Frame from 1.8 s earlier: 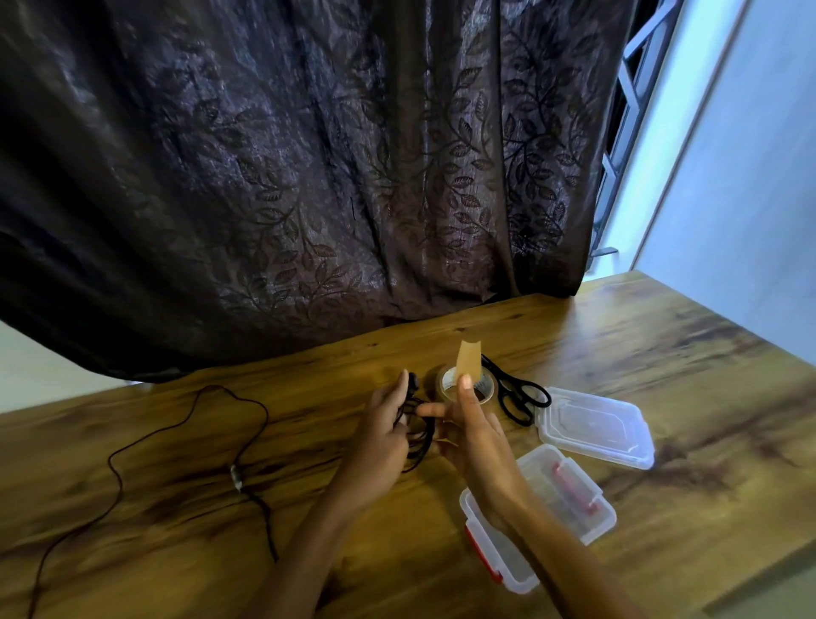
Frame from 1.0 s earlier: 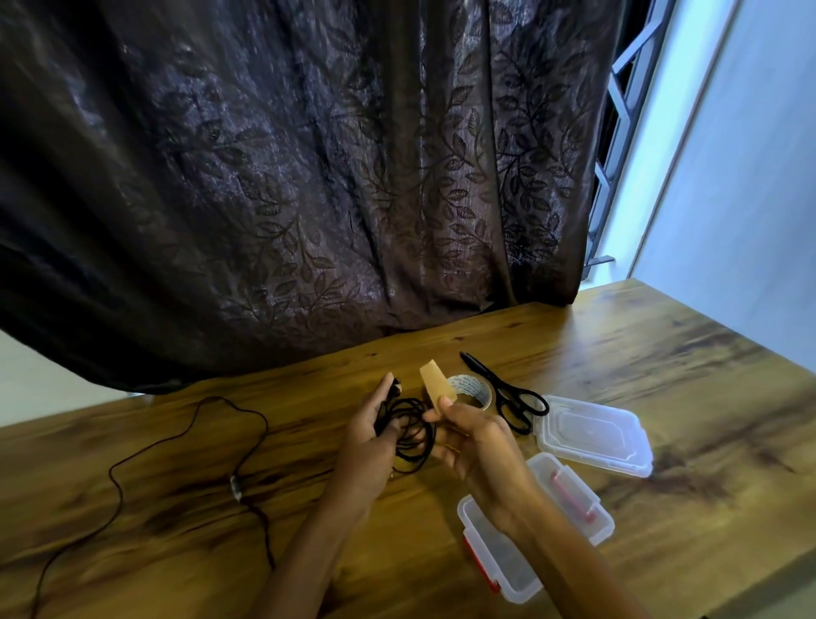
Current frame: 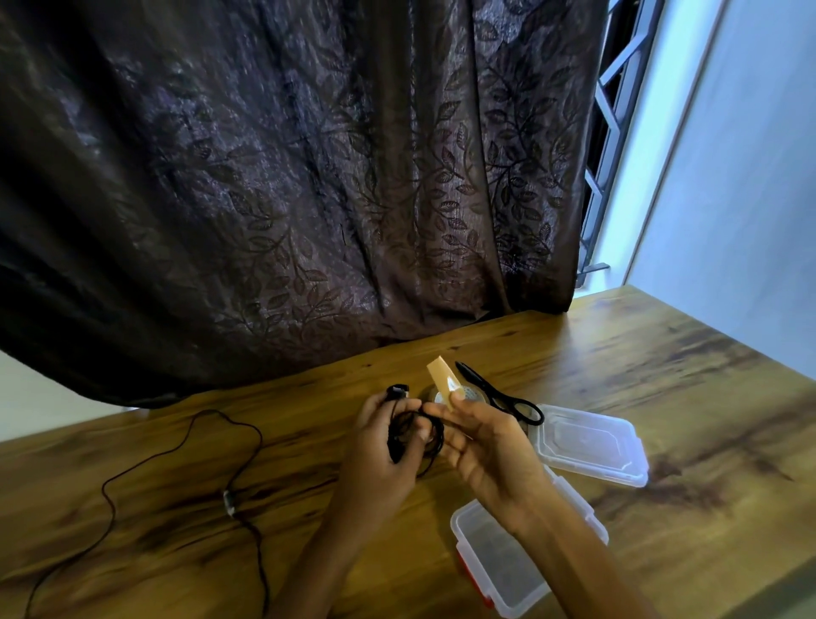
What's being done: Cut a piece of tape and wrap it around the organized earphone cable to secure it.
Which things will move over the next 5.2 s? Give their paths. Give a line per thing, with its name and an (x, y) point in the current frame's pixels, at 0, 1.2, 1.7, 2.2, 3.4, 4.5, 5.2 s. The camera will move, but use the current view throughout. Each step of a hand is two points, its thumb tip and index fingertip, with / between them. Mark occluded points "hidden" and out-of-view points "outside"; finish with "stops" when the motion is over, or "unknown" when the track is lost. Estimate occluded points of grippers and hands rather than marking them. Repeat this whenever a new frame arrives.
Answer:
strip of brown tape: (444, 378) (439, 358) (448, 355) (466, 334) (423, 342) stops
black earphones: (414, 433) (407, 422) (413, 416) (420, 389) (410, 391) (418, 385) (423, 391)
left hand: (424, 420)/(419, 398) (420, 410)/(403, 409) (412, 393)/(413, 382) (417, 366)/(421, 356) (403, 360)/(404, 341) (394, 356)/(401, 339) (418, 362)/(411, 344)
right hand: (447, 401)/(427, 400) (443, 378)/(426, 379) (451, 372)/(426, 375) (472, 349)/(473, 351) (407, 368)/(406, 355) (421, 358)/(428, 340) (417, 362)/(435, 347)

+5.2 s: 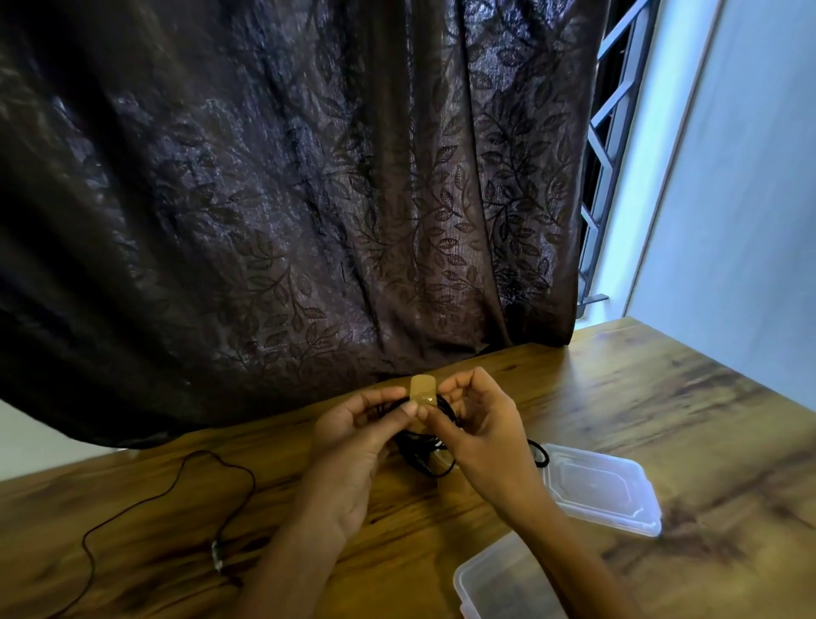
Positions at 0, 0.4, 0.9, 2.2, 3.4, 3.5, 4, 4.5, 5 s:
strip of brown tape: (423, 393) (432, 401) (425, 397) (423, 399) (440, 420) (440, 419) (431, 415) (425, 419) (409, 511)
black earphones: (423, 440) (430, 445) (433, 444) (422, 449) (437, 450) (438, 450) (432, 452) (431, 460) (412, 542)
left hand: (418, 410)/(411, 390) (421, 407)/(416, 391) (425, 408)/(428, 404) (418, 411)/(414, 403) (429, 414)/(441, 376) (427, 413)/(447, 386) (412, 405)/(425, 388) (415, 417)/(425, 399) (391, 523)/(400, 496)
right hand: (416, 410)/(435, 393) (418, 412)/(450, 403) (425, 408)/(451, 393) (441, 413)/(439, 397) (457, 415)/(440, 417) (457, 413)/(439, 414) (428, 427)/(427, 407) (430, 433)/(425, 421) (423, 515)/(413, 502)

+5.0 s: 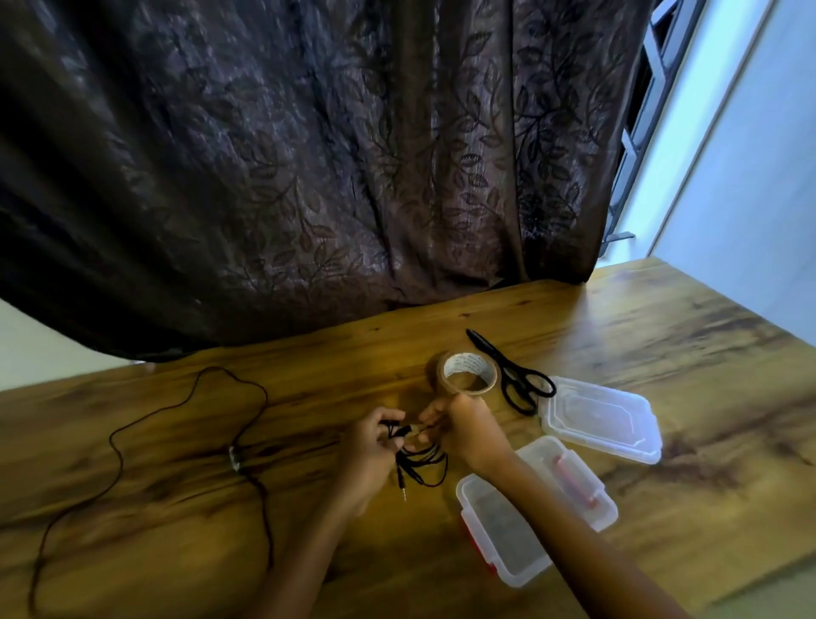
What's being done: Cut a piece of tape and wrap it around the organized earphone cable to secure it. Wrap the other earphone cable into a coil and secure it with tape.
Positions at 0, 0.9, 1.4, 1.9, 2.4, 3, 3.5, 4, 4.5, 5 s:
black earphones: (418, 456) (412, 478) (411, 474) (409, 471) (402, 483) stops
black earphones with silver remote: (235, 458) (235, 458) (235, 458) (235, 458) (235, 458) (236, 460) (272, 502) (304, 421) (312, 403) (326, 381)
left hand: (398, 437)/(408, 414) (391, 461)/(395, 399) (392, 444)/(396, 423) (378, 445)/(380, 427) (235, 522)/(246, 507) outside/(201, 590) (208, 553)/(227, 569) (229, 385)/(254, 385) (271, 376)/(286, 350) (289, 364)/(334, 390)
right hand: (430, 433)/(420, 420) (417, 464)/(414, 451) (416, 459)/(418, 450) (408, 431)/(407, 430) (289, 527)/(276, 513) outside (258, 500)/(245, 491) (289, 443)/(278, 449) (300, 456)/(292, 440) (287, 314)/(294, 311)

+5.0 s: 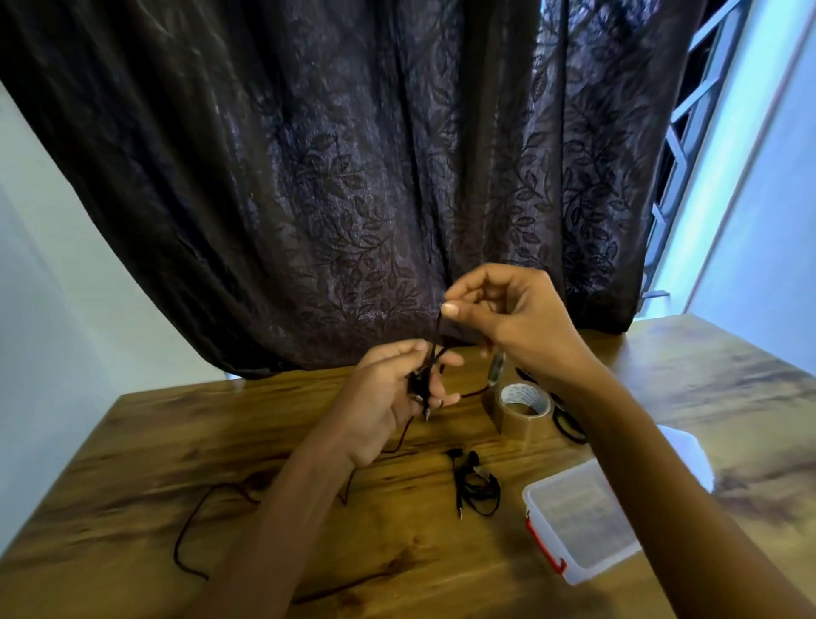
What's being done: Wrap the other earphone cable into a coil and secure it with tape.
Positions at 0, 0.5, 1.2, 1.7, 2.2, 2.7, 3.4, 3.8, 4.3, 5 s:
black earphones with silver remote: (425, 379) (397, 306) (404, 322) (398, 308) (350, 294) (386, 327) (344, 281) (352, 289) (403, 336) (356, 291)
left hand: (428, 345)/(462, 362) (383, 256)/(423, 252) (393, 278)/(432, 292) (391, 247)/(445, 281) (317, 243)/(367, 249) (358, 280)/(424, 311) (285, 224)/(366, 229) (299, 236)/(371, 245) (377, 263)/(447, 326) (312, 236)/(388, 246)
right hand: (439, 305)/(446, 302) (434, 351)/(416, 335) (427, 311)/(427, 302) (434, 264)/(425, 272) (394, 366)/(381, 343) (383, 359)/(374, 353) (416, 307)/(406, 309) (387, 374)/(360, 335) (400, 292)/(416, 284) (407, 376)/(381, 334)

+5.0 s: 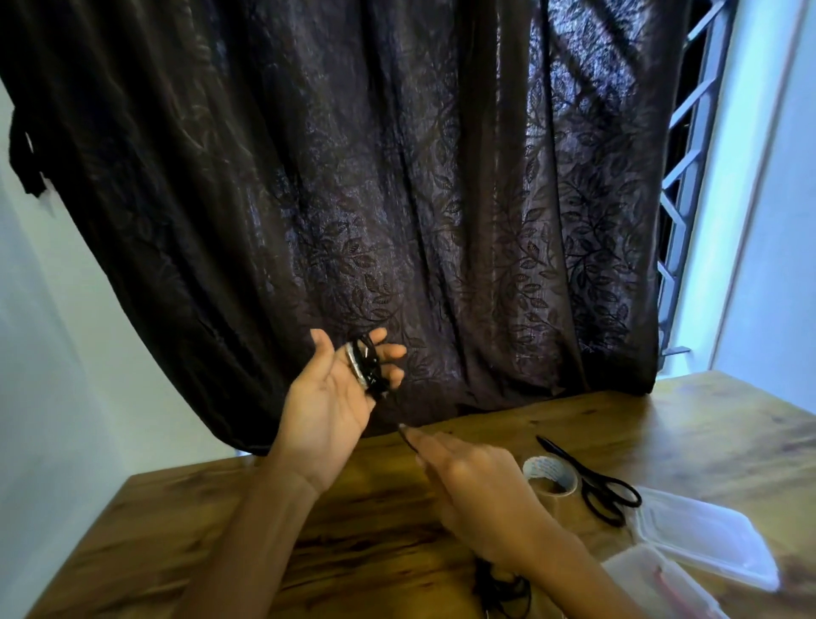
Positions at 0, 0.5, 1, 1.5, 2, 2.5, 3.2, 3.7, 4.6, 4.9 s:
black earphones with silver remote: (367, 366) (412, 403) (402, 375) (353, 360) (401, 413) (369, 376) (360, 401) (396, 429) (391, 456) (399, 485)
left hand: (323, 324)/(396, 330) (390, 363)/(450, 393) (352, 319)/(452, 363) (304, 321)/(371, 319) (379, 341)/(455, 395) (337, 326)/(407, 366) (334, 360)/(391, 370) (383, 383)/(435, 402) (381, 395)/(394, 441) (395, 432)/(398, 472)
right hand: (420, 462)/(392, 417) (434, 394)/(436, 383) (455, 345)/(440, 340) (412, 443)/(392, 412) (398, 361)/(398, 354) (424, 356)/(413, 348) (384, 446)/(378, 437) (390, 430)/(415, 410) (405, 453)/(410, 438) (414, 476)/(419, 470)

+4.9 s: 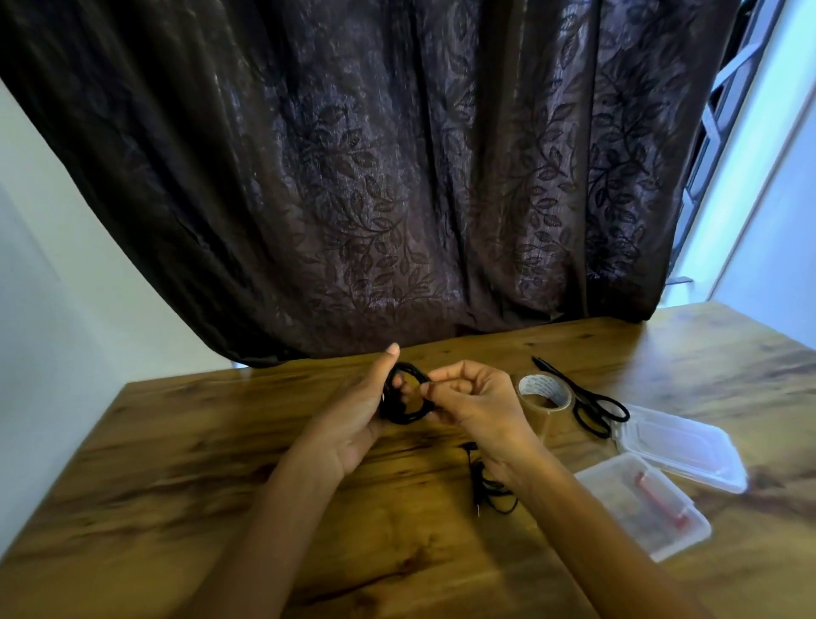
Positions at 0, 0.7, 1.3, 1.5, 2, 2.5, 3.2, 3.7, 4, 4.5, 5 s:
black earphones with silver remote: (404, 393) (437, 514) (436, 523) stops
roll of brown tape: (543, 403) (543, 403) (543, 403) (543, 403) (543, 403) (543, 403) (540, 399) (536, 395) (530, 373) (541, 380) (534, 384)
left hand: (400, 343)/(402, 381) (431, 462)/(433, 499) (437, 477)/(412, 509) (440, 483)/(410, 502) (423, 472)/(411, 490) (407, 463)/(406, 488) (464, 396)/(465, 416) (483, 386)/(480, 400) (531, 382)/(519, 357) (532, 396)/(522, 340) (535, 402)/(522, 338)
right hand: (419, 385)/(425, 379) (455, 511)/(453, 511) (454, 522)/(451, 520) (451, 525)/(448, 520) (455, 521)/(453, 516) (459, 517)/(454, 512) (542, 419)/(539, 396) (543, 405)/(537, 395) (544, 388)/(534, 372) (548, 390)/(557, 350) (553, 374)/(546, 373)

